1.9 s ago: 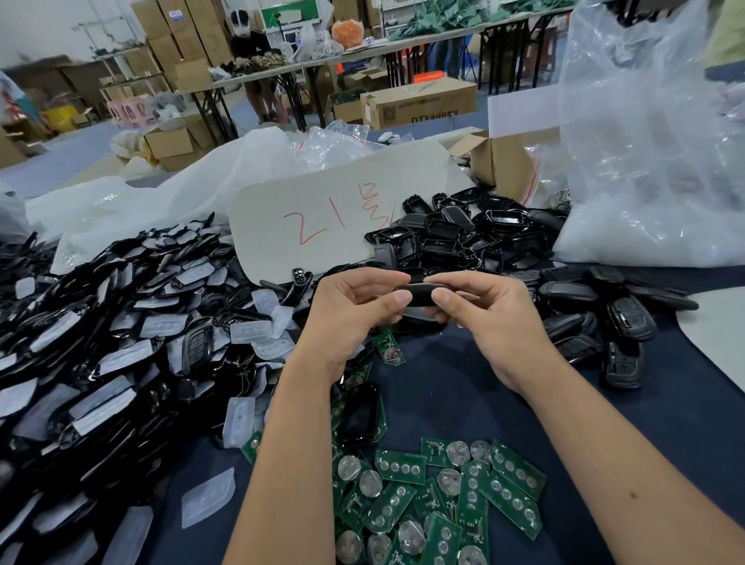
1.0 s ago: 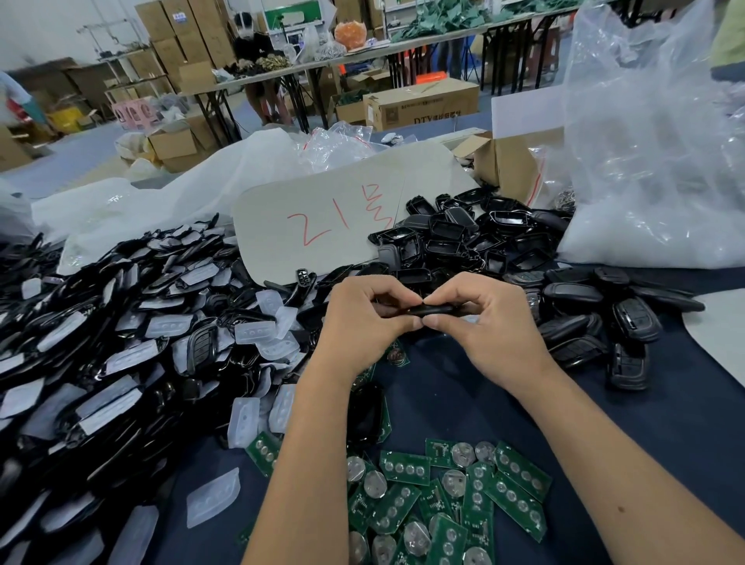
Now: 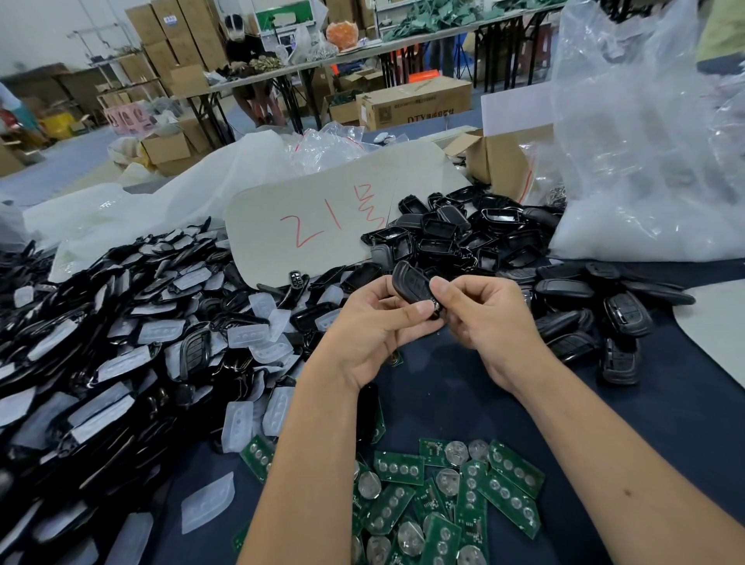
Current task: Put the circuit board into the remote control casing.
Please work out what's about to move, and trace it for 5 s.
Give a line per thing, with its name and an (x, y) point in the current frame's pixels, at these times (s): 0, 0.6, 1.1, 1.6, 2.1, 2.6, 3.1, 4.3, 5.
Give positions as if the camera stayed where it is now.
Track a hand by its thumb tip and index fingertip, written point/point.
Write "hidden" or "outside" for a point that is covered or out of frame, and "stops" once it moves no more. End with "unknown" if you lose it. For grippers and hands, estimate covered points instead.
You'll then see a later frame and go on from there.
black assembled key remote: (414, 288) (417, 284) (439, 283) (495, 298) (552, 314) stops
black remote casing shell: hidden hidden hidden (426, 316) (404, 319) (371, 283) (369, 297) (400, 311) (410, 313)
green circuit board: (440, 453) (440, 453) (440, 453) (440, 453) (440, 453) (421, 395) (422, 296) (421, 303) (420, 309)
left hand: (432, 311)/(425, 284) (424, 300)/(425, 298) (444, 300)/(442, 293) (406, 286)/(413, 290) (413, 315)/(416, 307) (371, 305)/(362, 296) (371, 303)/(381, 281) (399, 309)/(393, 308) (407, 309)/(393, 311)
right hand: (432, 278)/(443, 312) (433, 276)/(444, 311) (450, 267)/(443, 265) (520, 271)/(501, 261) (398, 377)/(425, 374) (403, 395)/(417, 396) (422, 305)/(427, 290) (433, 294)/(438, 298) (427, 300)/(432, 301)

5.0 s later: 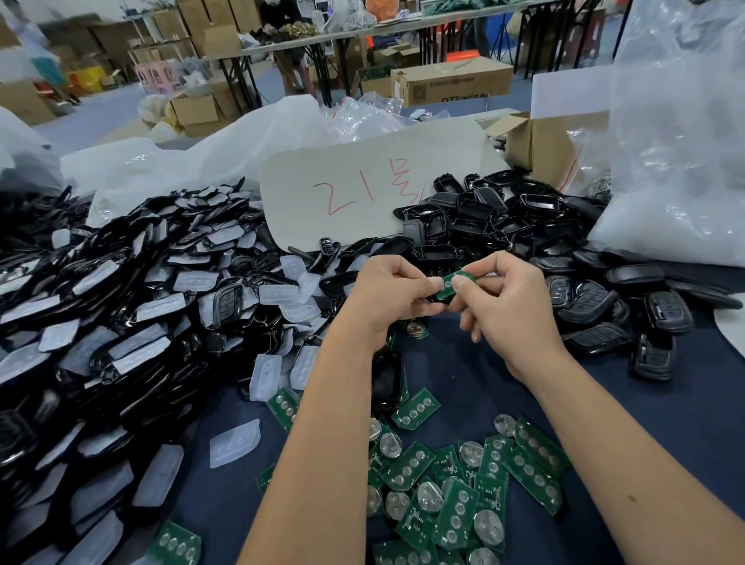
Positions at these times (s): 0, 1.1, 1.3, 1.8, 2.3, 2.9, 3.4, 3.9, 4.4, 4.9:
black remote casing shell: (442, 288) (433, 277) (428, 280) (423, 279) (440, 268) (422, 269) (183, 261) (176, 262) (353, 290) (451, 329)
green circuit board: (452, 285) (435, 277) (429, 280) (425, 278) (440, 268) (424, 269) (200, 259) (272, 275) (356, 293) (451, 328)
black remote button cover: hidden hidden hidden hidden hidden hidden hidden hidden (361, 205) (463, 268)
left hand: (438, 284)/(424, 285) (425, 282)/(405, 275) (418, 285)/(401, 275) (419, 290)/(402, 273) (430, 283)/(428, 264) (427, 273)/(418, 269) (185, 260)/(173, 264) (179, 255)/(176, 260) (357, 282)/(344, 270) (454, 305)/(453, 287)
right hand: (459, 278)/(464, 279) (440, 270)/(463, 269) (430, 279)/(435, 274) (439, 278)/(433, 273) (454, 271)/(456, 266) (436, 264)/(436, 264) (264, 232)/(261, 225) (243, 241)/(231, 241) (369, 213)/(362, 211) (471, 274)/(465, 272)

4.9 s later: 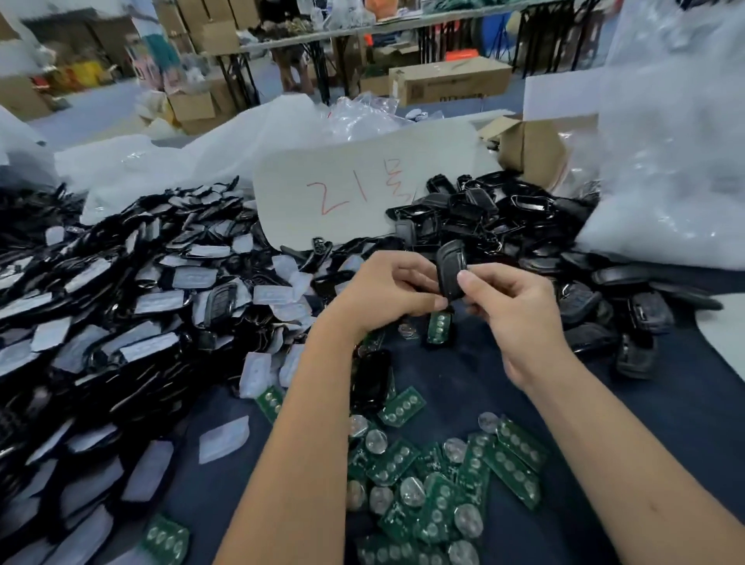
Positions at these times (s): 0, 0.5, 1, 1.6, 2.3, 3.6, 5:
black remote casing shell: (439, 328) (439, 328) (439, 328) (439, 327) (421, 278) (434, 273) (462, 293)
green circuit board: (439, 327) (439, 327) (439, 327) (440, 324) (421, 277) (434, 273) hidden
black remote button cover: (451, 269) (446, 283) (450, 273) (479, 269) (457, 280) (450, 287) (463, 289)
left hand: (442, 305)/(441, 287) (441, 296)/(431, 281) (448, 287)/(438, 277) (452, 332)/(436, 304) (420, 284)/(421, 274) (429, 287)/(425, 282) (454, 299)/(453, 285)
right hand: (459, 275)/(453, 273) (456, 284)/(455, 261) (462, 272)/(466, 256) (482, 260)/(486, 250) (470, 270)/(455, 262) (463, 274)/(457, 267) (476, 266)/(466, 266)

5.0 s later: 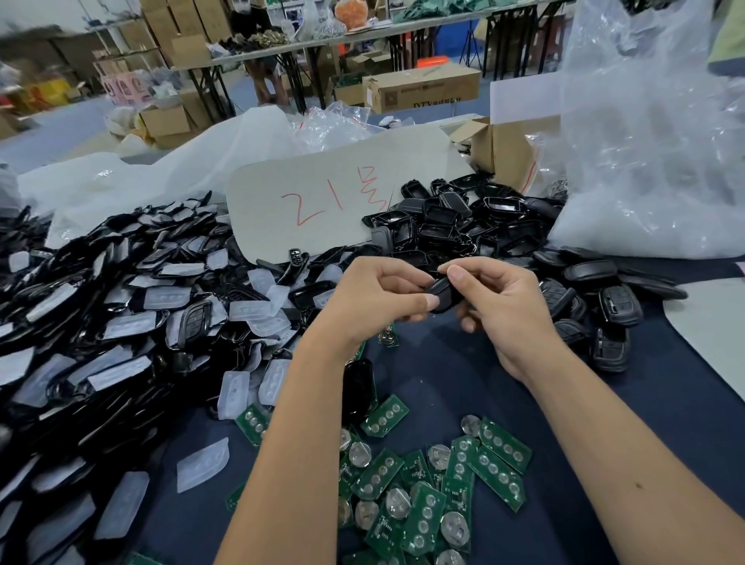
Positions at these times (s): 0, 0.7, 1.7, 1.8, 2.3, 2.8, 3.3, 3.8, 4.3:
black remote casing shell: (438, 297) (442, 283) (428, 291) (430, 290) (435, 299) (419, 272) (426, 281) (492, 272) hidden
black remote button cover: (440, 292) (442, 278) (428, 287) (430, 285) (434, 295) (419, 269) (426, 278) (491, 269) hidden
left hand: (431, 304)/(430, 290) (427, 286)/(426, 274) (422, 303)/(425, 283) (421, 304)/(421, 280) (428, 311)/(432, 277) (431, 295)/(418, 269) (440, 308)/(414, 286) (468, 298)/(450, 285) (393, 297)/(389, 282)
right hand: (451, 269)/(441, 270) (456, 265)/(448, 263) (430, 300)/(432, 283) (428, 300)/(428, 282) (425, 309)/(432, 295) (453, 258)/(444, 286) (449, 263)/(449, 292) (512, 238)/(501, 259) (492, 263)/(487, 257)

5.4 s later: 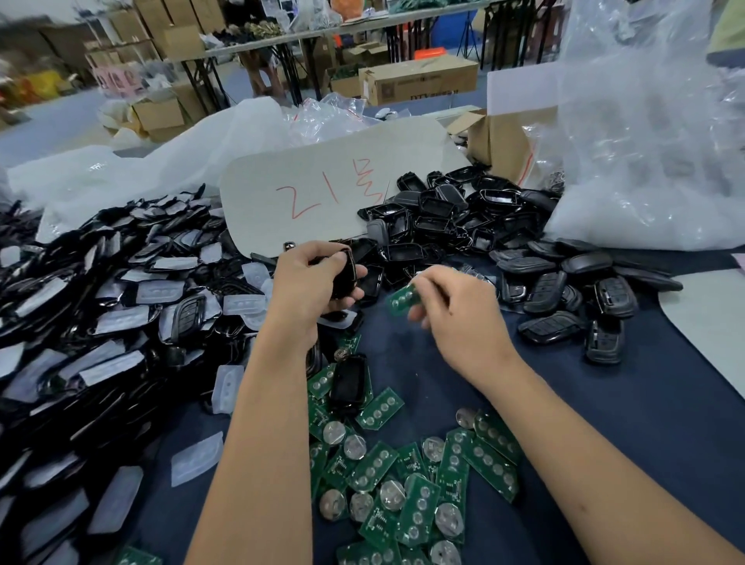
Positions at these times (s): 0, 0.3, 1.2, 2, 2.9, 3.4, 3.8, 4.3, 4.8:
black remote casing shell: (341, 271) (358, 277) (399, 289) (418, 286) (89, 264) (55, 297) (269, 243) (402, 328) (402, 328)
green circuit board: (404, 299) (423, 279) (420, 275) (419, 285) hidden hidden (274, 248) (402, 327) (402, 327)
black remote button cover: hidden hidden hidden hidden hidden hidden (342, 232) (436, 269) (428, 277)
left hand: (339, 257)/(348, 254) (365, 284)/(364, 253) (390, 284)/(399, 280) (410, 297)/(405, 281) (98, 257)/(90, 242) (61, 287)/(47, 271) (269, 232)/(257, 224) (412, 309)/(404, 280) (415, 284)/(417, 279)
right hand: (421, 280)/(415, 301) (436, 272)/(433, 272) (431, 265)/(436, 274) (420, 279)/(448, 281) (210, 279)/(217, 283) (173, 293)/(170, 300) (343, 231)/(331, 227) (441, 270)/(442, 262) (433, 282)/(425, 266)

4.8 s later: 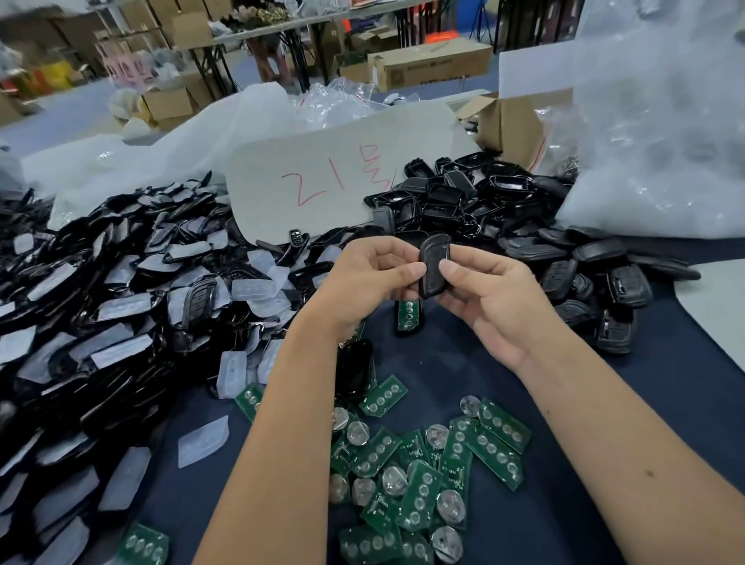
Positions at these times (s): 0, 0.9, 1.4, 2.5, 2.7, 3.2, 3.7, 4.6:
black remote casing shell: (407, 316) (407, 316) (408, 316) (394, 274) (395, 272) (424, 266) (432, 276) (431, 267)
green circuit board: (407, 315) (407, 315) (408, 317) (394, 274) (395, 272) hidden hidden hidden
black remote button cover: (434, 264) (427, 278) (453, 260) (427, 270) (428, 270) (435, 264) (438, 271) (431, 261)
left hand: (421, 271)/(423, 266) (425, 273)/(425, 267) (422, 310)/(410, 284) (393, 274)/(388, 261) (395, 271)/(389, 257) (433, 264)/(426, 260) (434, 288)/(444, 264) (423, 284)/(422, 265)
right hand: (440, 269)/(431, 253) (432, 258)/(438, 260) (465, 252)/(454, 248) (440, 262)/(422, 252) (439, 262)/(423, 252) (442, 260)/(440, 247) (440, 250)/(448, 258) (451, 262)/(444, 252)

